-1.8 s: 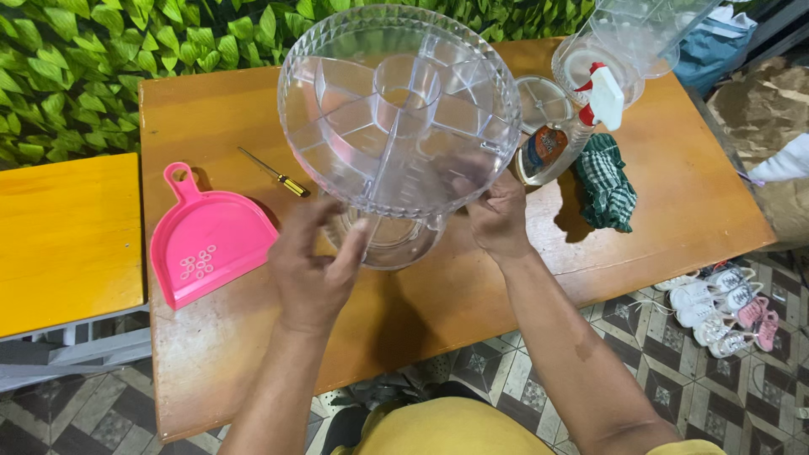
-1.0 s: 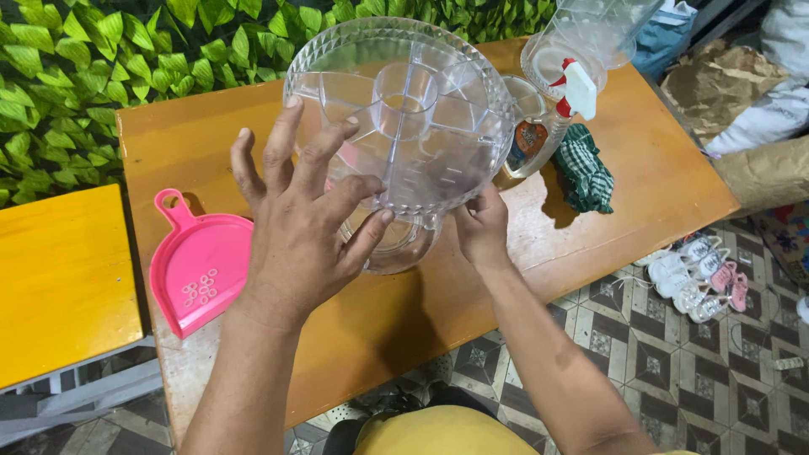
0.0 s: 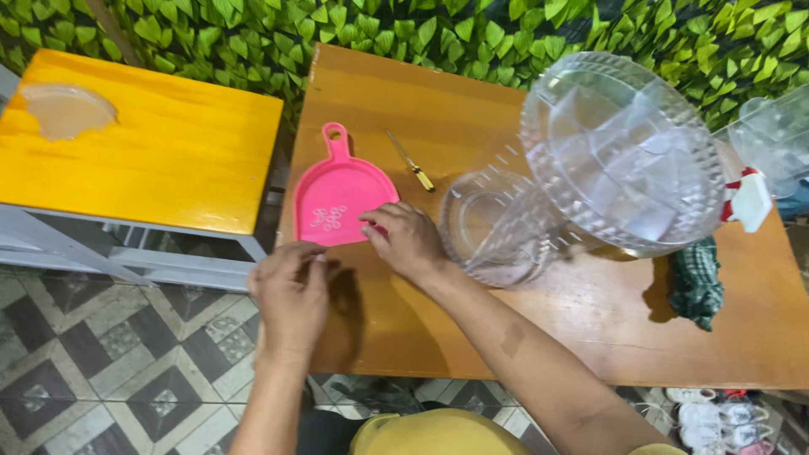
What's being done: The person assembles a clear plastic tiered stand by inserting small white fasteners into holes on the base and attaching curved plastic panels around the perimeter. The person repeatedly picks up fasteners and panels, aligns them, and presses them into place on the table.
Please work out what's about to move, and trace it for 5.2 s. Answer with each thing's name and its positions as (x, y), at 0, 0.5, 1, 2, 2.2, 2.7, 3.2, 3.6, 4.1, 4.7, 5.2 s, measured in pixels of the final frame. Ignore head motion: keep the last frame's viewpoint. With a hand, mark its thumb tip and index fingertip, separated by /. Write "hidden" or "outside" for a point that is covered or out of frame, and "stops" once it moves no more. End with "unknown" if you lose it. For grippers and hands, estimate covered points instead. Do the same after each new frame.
clear plastic tiered stand: (584, 179) (584, 179) (584, 179) (584, 179) (584, 179) (584, 179) (597, 192) (591, 195) (610, 187) (628, 183) (640, 182)
small white ring fastener: hidden hidden (374, 217) (514, 300) (551, 306) (730, 269) hidden hidden hidden hidden (666, 235)
left hand: (319, 259)/(320, 250) (328, 218)/(328, 212) (368, 219)/(368, 211) (523, 307)/(520, 306) (561, 312)/(556, 311) (690, 324)/(684, 324) (700, 286)/(701, 270) (685, 284)/(675, 256) (684, 282)/(678, 252) (692, 282)/(694, 249) (688, 277)/(703, 243)
right hand: (363, 229)/(362, 219) (359, 205)/(365, 200) (380, 220)/(381, 216) (522, 310)/(519, 303) (562, 316)/(560, 313) (755, 274)/(775, 273) (734, 237)/(747, 232) (709, 240)/(706, 238) (724, 260)/(715, 234) (721, 254)/(722, 242) (700, 244)/(752, 215)

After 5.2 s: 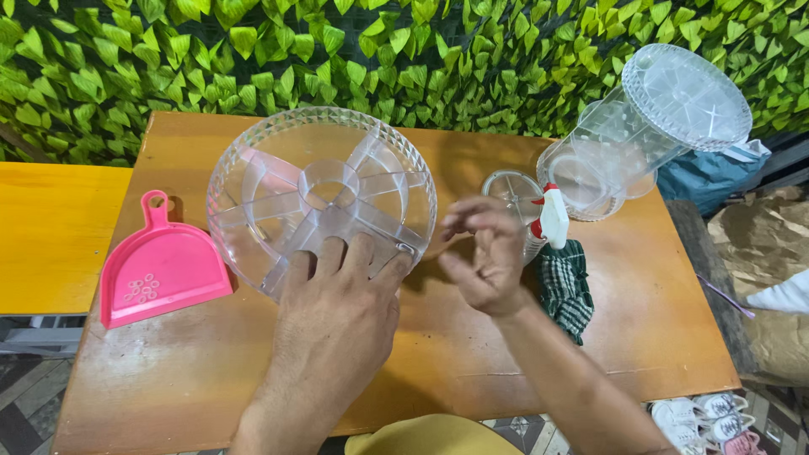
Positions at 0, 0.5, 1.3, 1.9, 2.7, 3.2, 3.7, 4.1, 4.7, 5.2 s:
clear plastic tiered stand: (324, 206) (328, 218) (342, 195) (342, 195) (342, 195) (342, 195) (342, 195) (342, 195) (358, 201) (361, 202)
small white ring fastener: hidden hidden hidden hidden hidden (164, 302) (297, 309) (391, 328) hidden hidden
left hand: (390, 296)/(399, 258) (413, 312)/(368, 263) (302, 263)/(290, 224) (251, 285)/(231, 252) (122, 329)/(122, 315) (152, 304)/(155, 295) (287, 316)/(292, 308) (381, 334)/(379, 324) (415, 297)/(401, 273) (400, 292)/(398, 266)
right hand: (436, 255)/(462, 219) (376, 222)/(373, 193) (389, 268)/(397, 247) (350, 335)/(358, 333) (167, 274)/(169, 268) (168, 301)/(173, 292) (303, 316)/(305, 307) (403, 334)/(406, 328) (433, 272)/(430, 260) (449, 284)/(430, 251)

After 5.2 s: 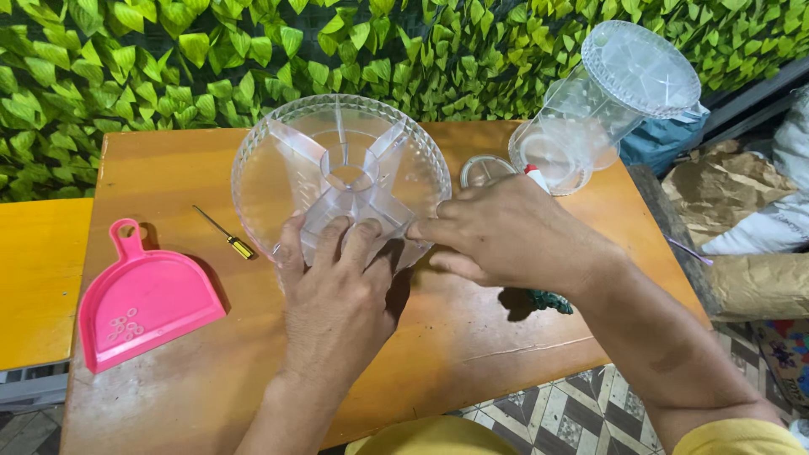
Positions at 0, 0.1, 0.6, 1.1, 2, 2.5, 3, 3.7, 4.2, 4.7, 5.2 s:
clear plastic tiered stand: (343, 192) (339, 191) (340, 192) (342, 187) (340, 183) (350, 184) (337, 193) (321, 203) (331, 200) stops
left hand: (394, 271)/(389, 247) (395, 276)/(390, 247) (394, 279)/(389, 257) (400, 280)/(407, 249) (401, 268)/(398, 231) (402, 273)/(404, 250) (419, 267)/(369, 228) (278, 253)/(260, 223) (189, 303)/(185, 270) (120, 366)/(123, 353) (134, 339)/(133, 327)
right hand: (439, 257)/(417, 229) (434, 257)/(413, 230) (440, 253)/(419, 241) (430, 248)/(454, 216) (408, 262)/(407, 247) (420, 246)/(411, 241) (388, 179)/(386, 153) (373, 282)/(384, 263) (251, 344)/(252, 338) (155, 295)/(150, 284) (149, 323)/(160, 313)

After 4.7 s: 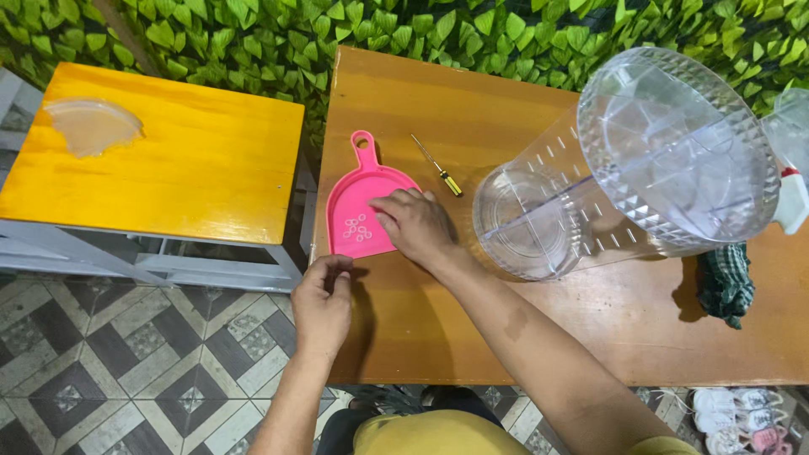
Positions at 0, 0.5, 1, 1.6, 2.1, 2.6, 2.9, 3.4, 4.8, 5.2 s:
clear plastic tiered stand: (632, 174) (632, 174) (632, 174) (632, 174) (647, 176) (639, 171) (648, 173) (646, 169) (569, 170) (570, 172)
small white ring fastener: hidden (386, 241) (490, 284) (687, 344) hidden hidden hidden hidden (606, 194) (606, 194)
left hand: (344, 273)/(348, 262) (376, 253)/(372, 242) (490, 289)/(490, 282) (683, 345)/(683, 333) (765, 277)/(763, 242) (736, 268)/(727, 241) (737, 275)/(722, 251) (725, 279)/(717, 257) (669, 315)/(682, 294) (598, 278)/(616, 234)
right hand: (378, 217)/(374, 207) (390, 243)/(395, 236) (499, 288)/(499, 283) (705, 348)/(710, 344) (776, 260)/(777, 249) (779, 256)/(757, 245) (784, 276)/(779, 258) (786, 273)/(780, 260) (652, 203)/(647, 173) (652, 222)/(657, 209)

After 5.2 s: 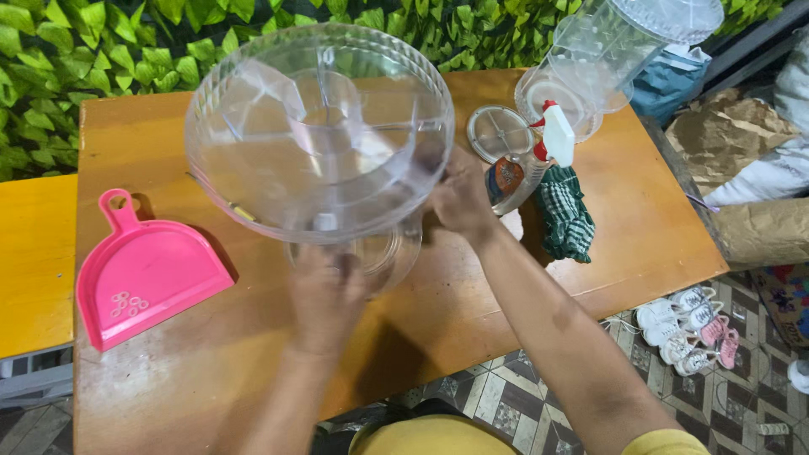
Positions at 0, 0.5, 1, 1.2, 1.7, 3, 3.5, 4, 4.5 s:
small white ring fastener: hidden hidden hidden hidden hidden hidden hidden (224, 308) (388, 312)
left hand: (354, 256)/(339, 209) (296, 203)/(301, 182) (293, 223)/(296, 192) (278, 219)/(270, 183) (358, 325)/(368, 306) (137, 323)/(142, 321) (116, 313)/(119, 310) (214, 312)/(218, 304) (381, 317)/(383, 312)
right hand: (409, 181)/(407, 166) (368, 249)/(378, 228) (381, 252)/(404, 213) (395, 250)/(415, 210) (419, 237)/(403, 220) (190, 312)/(187, 300) (169, 282)/(178, 274) (233, 309)/(237, 303) (396, 319)/(399, 310)

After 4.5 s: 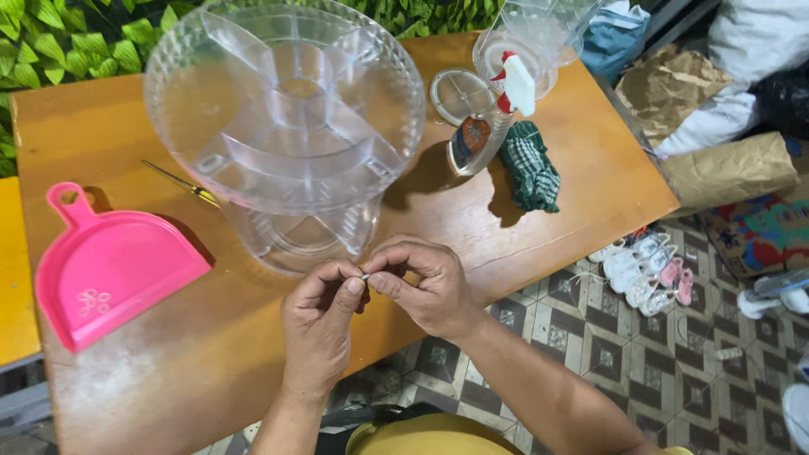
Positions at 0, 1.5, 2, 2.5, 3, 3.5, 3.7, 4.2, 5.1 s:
clear plastic tiered stand: (291, 133) (315, 134) (310, 141) (306, 142) (302, 143) (299, 148) (298, 143) (302, 140) (305, 142)
left hand: (359, 282)/(361, 277) (396, 206)/(382, 181) (393, 222)/(387, 195) (381, 230)/(386, 209) (388, 223)/(392, 204) (385, 228)/(389, 206) (383, 221)/(390, 200) (390, 215)/(381, 194) (386, 213)/(388, 201)
right hand: (374, 281)/(376, 272) (438, 180)/(404, 167) (432, 189)/(402, 188) (425, 194)/(417, 177) (383, 230)/(379, 209) (380, 234)/(379, 212) (378, 233)/(376, 203) (378, 231)/(377, 198) (375, 230)/(373, 194)

